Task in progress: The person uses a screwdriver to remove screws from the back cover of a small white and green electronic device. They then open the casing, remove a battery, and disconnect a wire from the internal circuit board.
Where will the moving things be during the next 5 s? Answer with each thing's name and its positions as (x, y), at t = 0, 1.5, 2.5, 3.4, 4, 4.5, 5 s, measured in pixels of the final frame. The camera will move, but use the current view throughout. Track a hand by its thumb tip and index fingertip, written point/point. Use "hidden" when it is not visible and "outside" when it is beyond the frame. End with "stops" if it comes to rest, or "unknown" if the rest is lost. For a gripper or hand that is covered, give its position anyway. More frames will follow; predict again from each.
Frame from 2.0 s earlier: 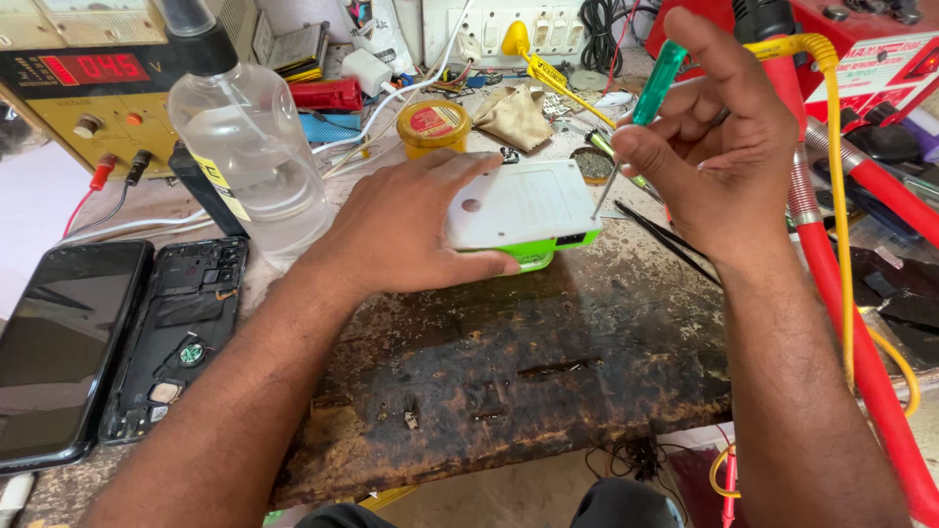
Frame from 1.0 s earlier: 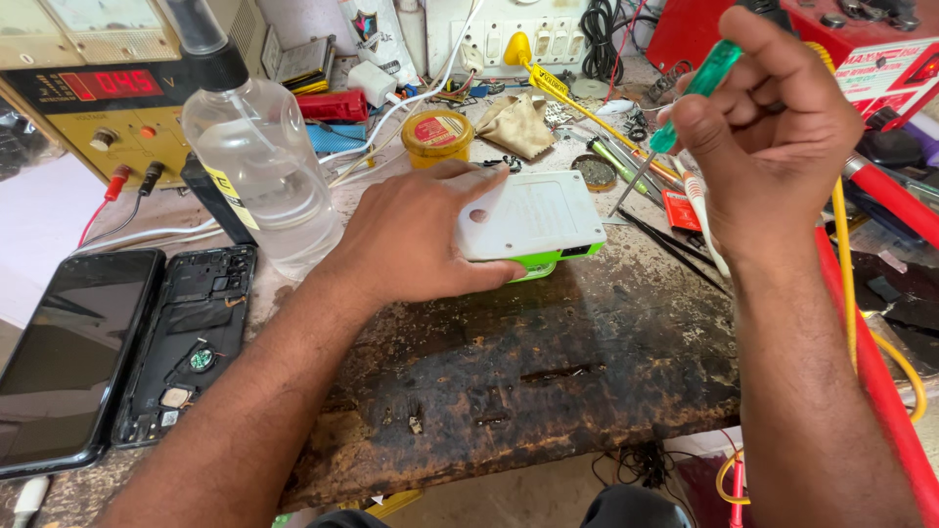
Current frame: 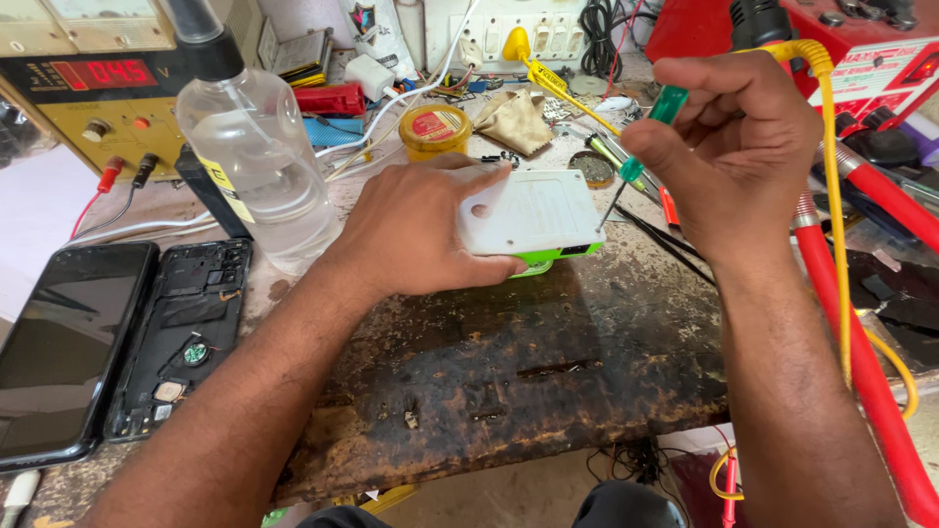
green-handled screwdriver: (646, 147) (640, 127) (682, 117) (690, 273) (671, 144) (638, 96) (621, 92)
left hand: (511, 273)/(497, 166) (509, 271)/(497, 166) (510, 273)/(498, 166) (494, 264)/(478, 166) (490, 271)/(486, 161) (492, 280)/(491, 171) (499, 280)/(492, 171)
right hand: (627, 126)/(668, 79) (649, 119)/(667, 34) (672, 131)/(744, 33) (663, 301)/(667, 292) (658, 162)/(641, 143) (631, 101)/(683, 24) (619, 100)/(648, 24)

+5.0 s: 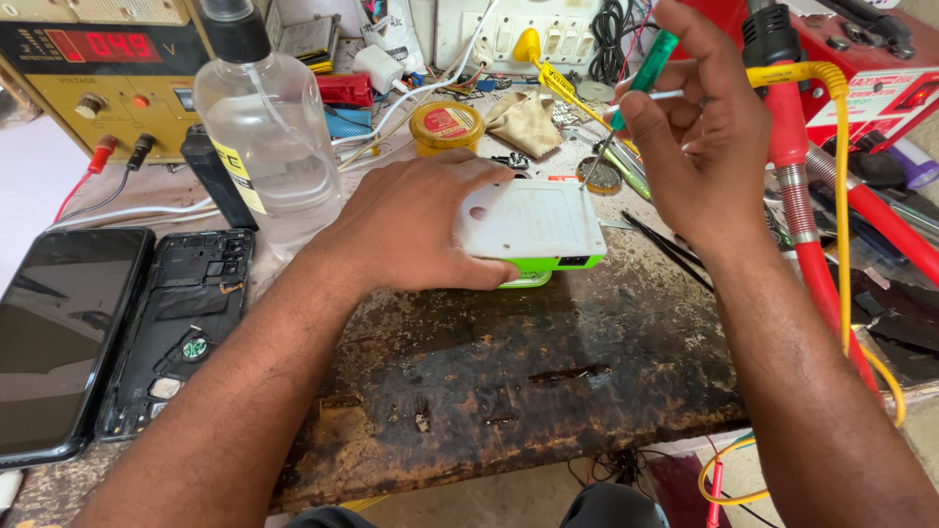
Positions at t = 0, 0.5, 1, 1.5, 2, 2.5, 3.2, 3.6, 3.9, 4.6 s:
green-handled screwdriver: (632, 100) (622, 100) (616, 98) (629, 107) (618, 97) (623, 99) (652, 88) (617, 167) (591, 164) (616, 170)
right hand: (630, 107)/(665, 34) (632, 54)/(620, 25) (628, 67)/(627, 23) (648, 73)/(653, 23) (620, 112)/(648, 16) (612, 125)/(647, 26) (656, 95)/(675, 19) (581, 191)/(588, 181) (573, 178)/(588, 154) (578, 188)/(586, 179)

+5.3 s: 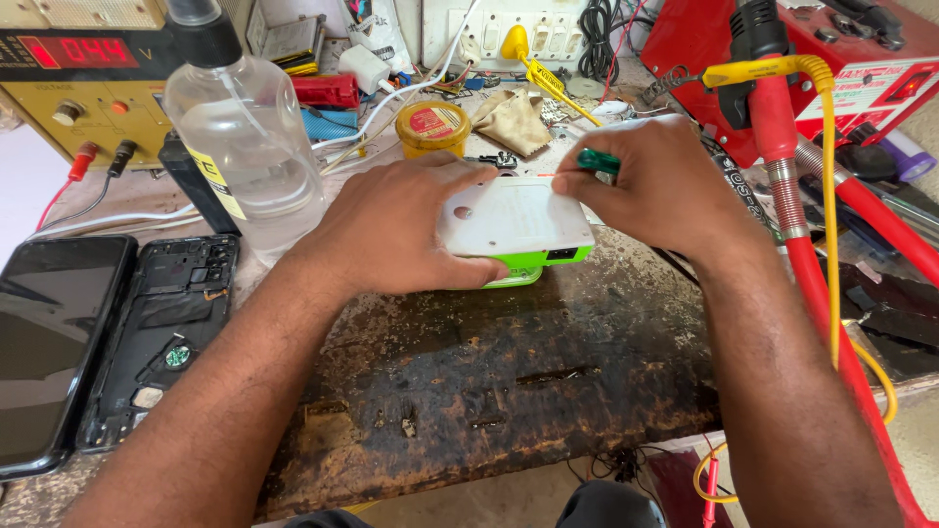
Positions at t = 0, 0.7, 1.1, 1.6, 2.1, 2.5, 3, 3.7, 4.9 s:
white and green electronic device: (508, 224) (508, 224) (527, 233) (536, 231) stops
green-handled screwdriver: (600, 163) (621, 120) (598, 113) (562, 145) (563, 146) (562, 147) (558, 151) (564, 152) (573, 149)
left hand: (492, 281)/(488, 166) (494, 277)/(486, 167) (512, 286)/(513, 165) (517, 281)/(509, 198) (517, 282)/(509, 197) (517, 281)/(509, 198) (516, 282)/(510, 199) (524, 275)/(520, 225) (517, 263)/(519, 241)
right hand: (564, 189)/(572, 173) (592, 140)/(579, 109) (604, 101)/(649, 8) (560, 152)/(592, 60) (557, 154)/(591, 57) (557, 159)/(595, 65) (542, 168)/(587, 77) (593, 125)/(591, 74) (615, 119)/(595, 67)

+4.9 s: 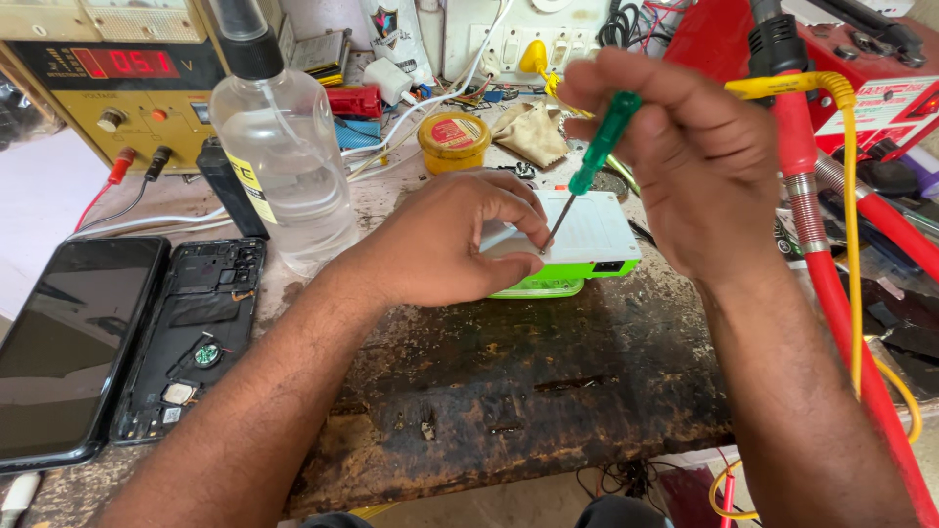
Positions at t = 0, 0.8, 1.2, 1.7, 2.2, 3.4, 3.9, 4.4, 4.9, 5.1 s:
green-handled screwdriver: (593, 160) (678, 181) (624, 173) (660, 210) hidden (591, 107) (585, 108) (579, 110) (561, 108) (563, 105)
left hand: (533, 271)/(536, 249) (548, 219)/(532, 216) (536, 172)/(537, 180) (530, 295)/(520, 180) (528, 302)/(527, 187) (538, 301)/(529, 188) (542, 302)/(531, 188) (546, 303)/(536, 186) (539, 296)/(532, 189) (542, 297)/(530, 181)
right hand: (635, 132)/(616, 81) (628, 129)/(613, 102) (565, 181)/(570, 169) (634, 227)/(631, 211) (610, 496)/(589, 471) (580, 82)/(591, 25) (566, 89)/(578, 33) (551, 89)/(572, 31) (548, 79)/(576, 26) (550, 79)/(589, 48)

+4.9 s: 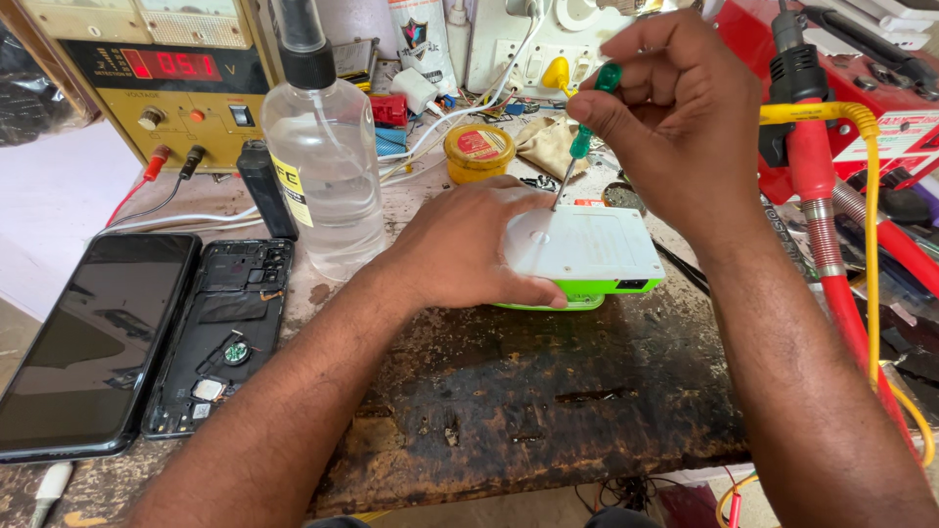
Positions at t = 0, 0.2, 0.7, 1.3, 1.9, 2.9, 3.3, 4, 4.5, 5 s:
white and green electronic device: (577, 251) (577, 251) (577, 251) (572, 259) (569, 262) (529, 269) (526, 273) (547, 262) stops
left hand: (556, 307)/(550, 201) (558, 308)/(549, 193) (561, 308)/(556, 181) (540, 238)/(551, 205) (534, 237)/(546, 213) (507, 212)/(496, 209) (503, 211)/(487, 207) (519, 168)/(489, 177) (538, 194)/(520, 191) (539, 195)/(522, 194)
right hand: (577, 96)/(607, 47) (577, 96)/(616, 68) (603, 77)/(602, 56) (590, 78)/(589, 50) (611, 108)/(606, 60) (530, 168)/(515, 154) (523, 173)/(514, 153) (671, 498)/(667, 476) outside/(489, 519) outside

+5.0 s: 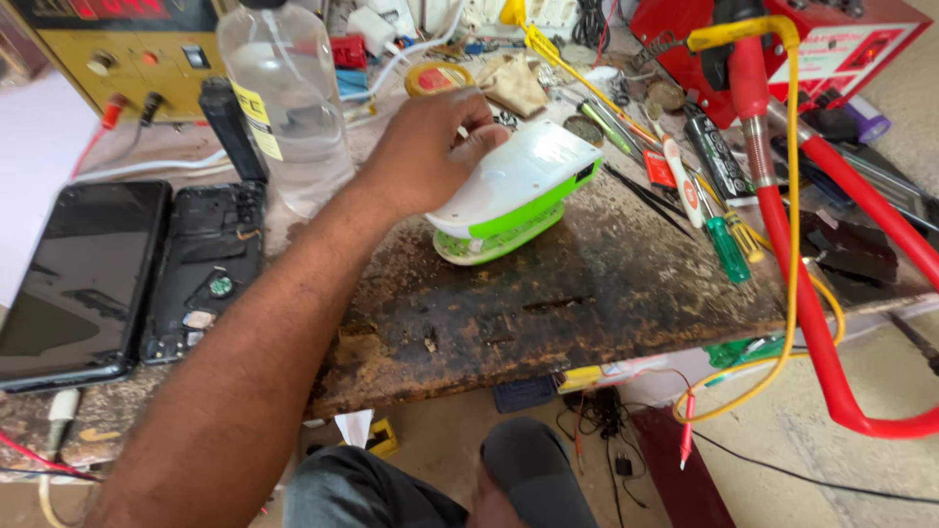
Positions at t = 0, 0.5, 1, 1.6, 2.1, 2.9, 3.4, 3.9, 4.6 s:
white and green electronic device: (511, 189) (511, 189) (511, 189) (511, 189) (524, 195) (541, 188) (539, 177) (549, 179) (545, 186)
green-handled screwdriver: hidden hidden (541, 476) (616, 116) (624, 171) (575, 29) (622, 10) (560, 97) (556, 96)
left hand: (503, 135)/(486, 136) (504, 140)/(488, 137) (464, 112)/(452, 131) (530, 95)/(538, 121) (557, 233)/(505, 135) (528, 250)/(502, 112) (523, 218)/(480, 103) (527, 217)/(502, 98) (502, 160)/(484, 103)
right hand: (452, 493)/(447, 490) (479, 494)/(479, 496) (537, 486)/(521, 471) (538, 127)/(541, 103) (612, 182)/(618, 171) (558, 61)/outside (604, 41)/outside (562, 127)/(549, 90) (559, 127)/(543, 80)

